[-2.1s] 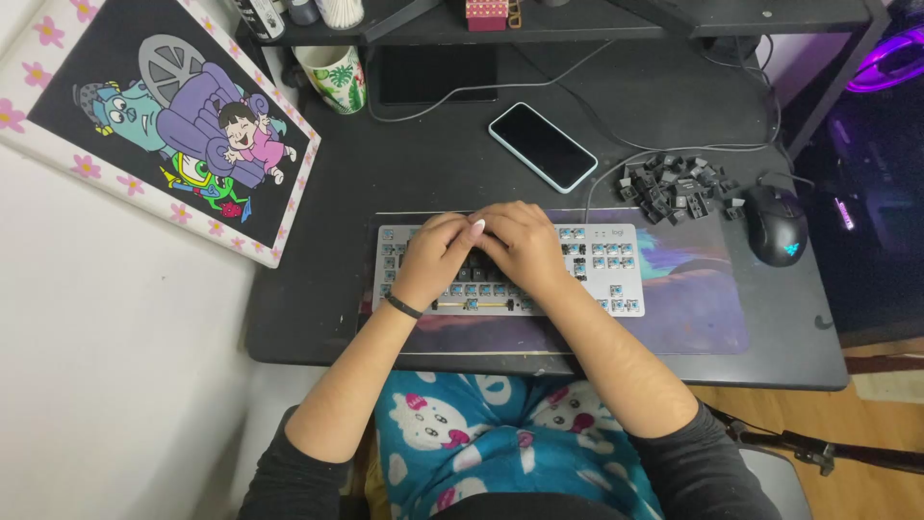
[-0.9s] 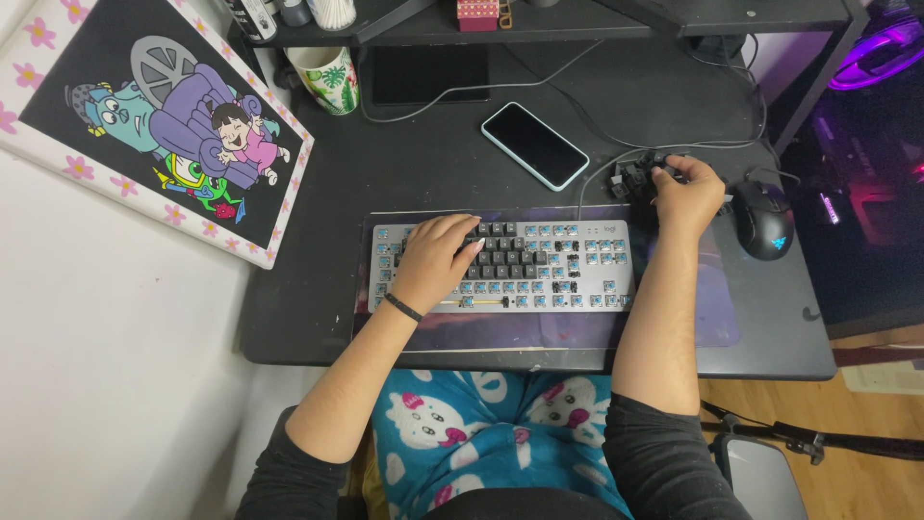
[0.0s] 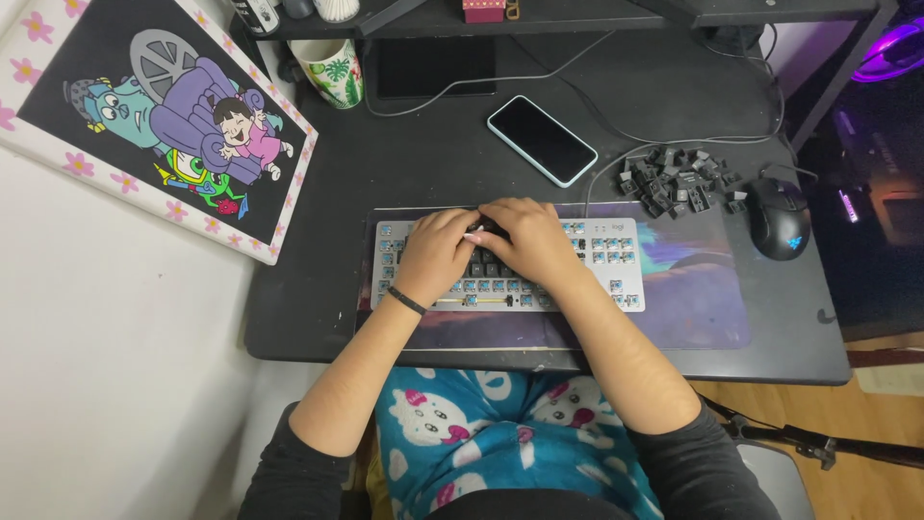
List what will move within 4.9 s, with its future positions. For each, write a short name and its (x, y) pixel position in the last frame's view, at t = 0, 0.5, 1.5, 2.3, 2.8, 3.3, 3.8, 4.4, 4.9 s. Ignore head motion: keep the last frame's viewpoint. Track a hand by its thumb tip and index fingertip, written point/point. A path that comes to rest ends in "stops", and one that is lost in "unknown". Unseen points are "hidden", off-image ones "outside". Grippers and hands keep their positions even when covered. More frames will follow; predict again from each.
black keycap: hidden hidden hidden (477, 213) (480, 214) (577, 157) (682, 165) hidden hidden
left hand: (473, 235)/(480, 214) (476, 229)/(479, 216) (478, 226)/(479, 214) (483, 221)/(478, 205) (484, 225)/(479, 207) (493, 234)/(483, 216) stops
right hand: (468, 237)/(479, 211) (473, 224)/(485, 209) (474, 226)/(487, 219) (480, 215)/(473, 189) (480, 223)/(470, 201) (581, 159)/(581, 149) (682, 166)/(684, 154) (579, 170)/(574, 167) (502, 214)/(503, 213)

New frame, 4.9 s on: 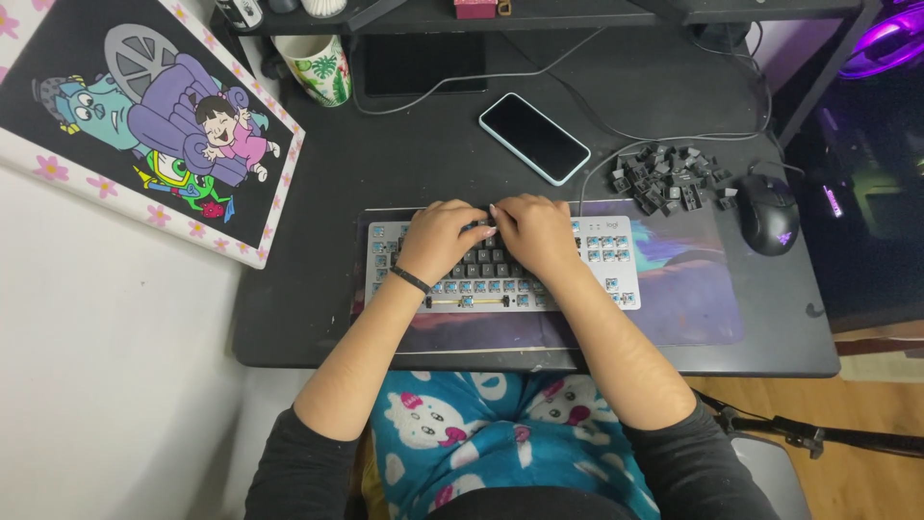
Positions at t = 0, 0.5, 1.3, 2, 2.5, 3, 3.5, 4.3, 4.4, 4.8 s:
black keycap: hidden hidden hidden hidden (477, 209) (483, 211) (526, 180) (668, 158) (667, 156) hidden
right hand: (495, 213)/(496, 212) (495, 211)/(498, 213) (495, 209)/(497, 212) (495, 208)/(498, 213) (483, 211)/(483, 189) (481, 220)/(474, 192) (521, 183)/(523, 173) (660, 160)/(665, 156) stops

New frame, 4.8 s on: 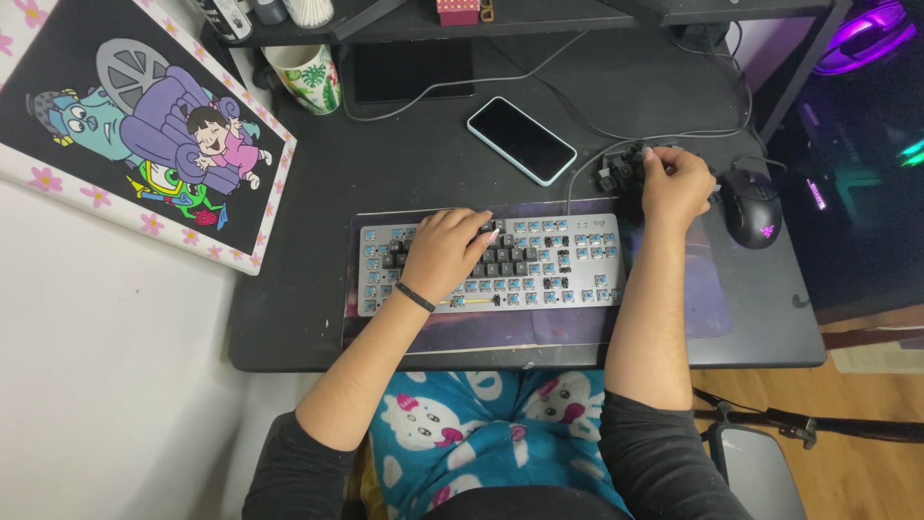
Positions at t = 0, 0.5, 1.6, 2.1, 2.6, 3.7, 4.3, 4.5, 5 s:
black keycap: hidden hidden hidden hidden hidden hidden (488, 219) (487, 214) (477, 203)
left hand: (491, 236)/(489, 216) (492, 236)/(490, 215) (497, 229)/(492, 221) (497, 229)/(492, 221) (494, 231)/(490, 222) (498, 230)/(490, 216) (496, 226)/(486, 211) (491, 222)/(482, 207) (485, 217)/(477, 206)
right hand: (646, 156)/(651, 156) (516, 190)/(520, 192) (506, 210)/(506, 211) (505, 211)/(507, 212) (504, 212)/(506, 213) (505, 211)/(505, 213) (493, 195)/(492, 197) (490, 197)/(486, 190) (480, 206)/(475, 191)

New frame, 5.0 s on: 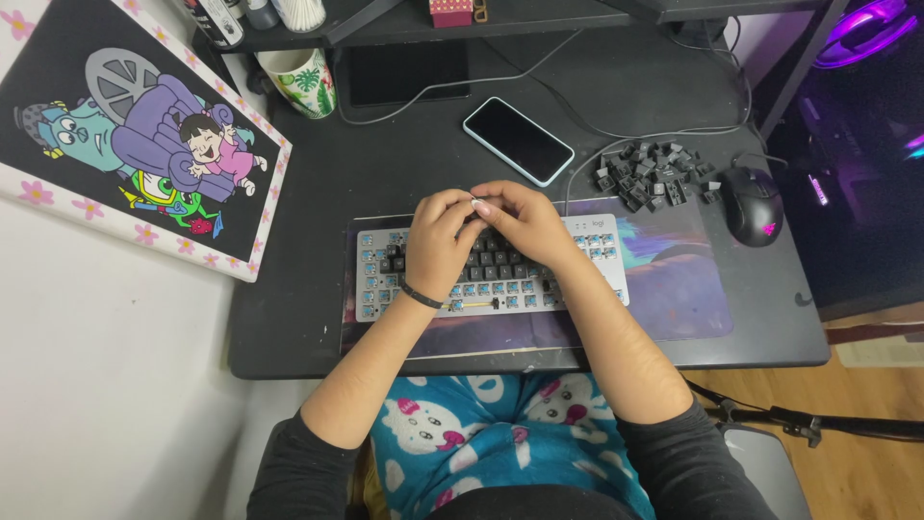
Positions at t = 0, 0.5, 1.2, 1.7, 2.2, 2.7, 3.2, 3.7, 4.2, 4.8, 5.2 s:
black keycap: (475, 204) (476, 204) (529, 161) (637, 141) (655, 150) hidden hidden hidden hidden hidden hidden
left hand: (484, 217)/(475, 207) (486, 218)/(479, 205) (494, 232)/(488, 220) (496, 234)/(492, 219) (496, 233)/(492, 218) (496, 232)/(492, 217) (498, 233)/(494, 218) (502, 232)/(498, 219) (506, 232)/(505, 219) (505, 232)/(498, 227) (505, 230)/(498, 225)
right hand: (479, 207)/(473, 192) (478, 212)/(474, 186) (527, 169)/(533, 152) (643, 145)/(652, 133) (665, 156)/(672, 150) (667, 155)/(677, 144) (596, 138)/(593, 136) (511, 209)/(505, 204) stops

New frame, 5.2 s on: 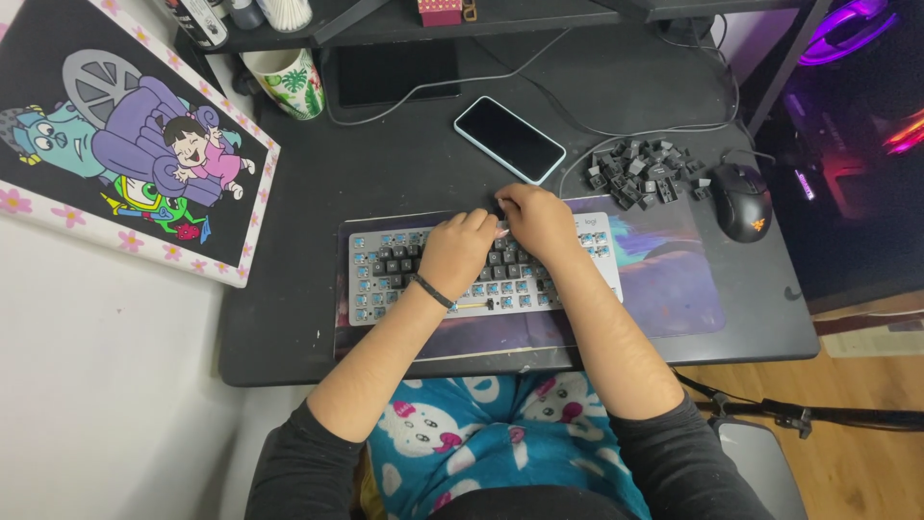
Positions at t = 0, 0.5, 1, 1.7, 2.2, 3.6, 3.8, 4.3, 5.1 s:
black keycap: hidden hidden hidden (496, 210) (481, 198) (635, 145) (636, 145) hidden hidden
left hand: (498, 229)/(491, 224) (498, 230)/(491, 223) (499, 230)/(491, 221) (497, 224)/(486, 212) (481, 215)/(475, 176) (496, 233)/(499, 225) (497, 233)/(499, 226) (497, 234)/(500, 224) (474, 224)/(478, 215)
right hand: (505, 203)/(498, 196) (505, 203)/(498, 196) (504, 203)/(498, 196) (504, 204)/(497, 197) (492, 201)/(484, 184) (641, 143)/(650, 137) (639, 146)/(651, 138) (622, 139)/(631, 129) (494, 237)/(488, 229)

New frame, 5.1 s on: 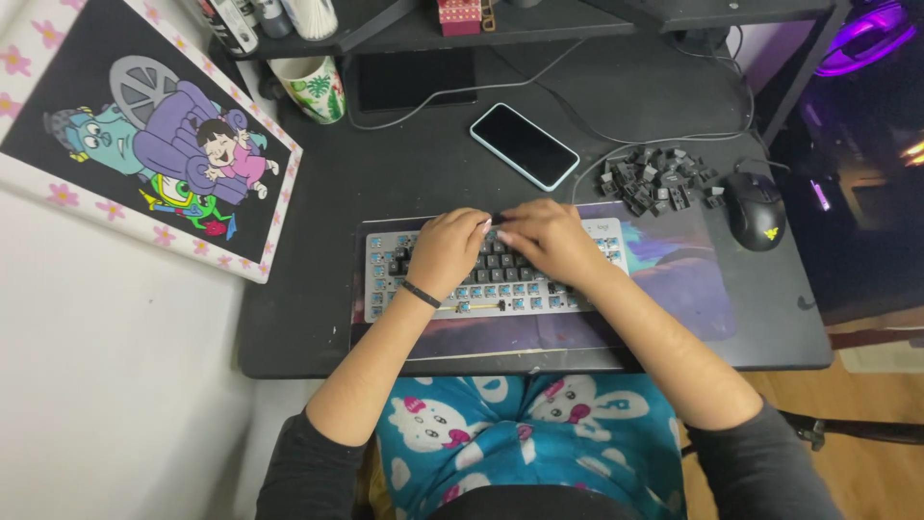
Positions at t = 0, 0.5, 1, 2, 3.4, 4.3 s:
black keycap: hidden hidden hidden (512, 243) (647, 162) hidden
right hand: (505, 238)/(500, 230) (501, 250)/(510, 235) (500, 249)/(511, 238) (500, 246)/(513, 236) (640, 163)/(648, 163) (527, 257)/(525, 241)

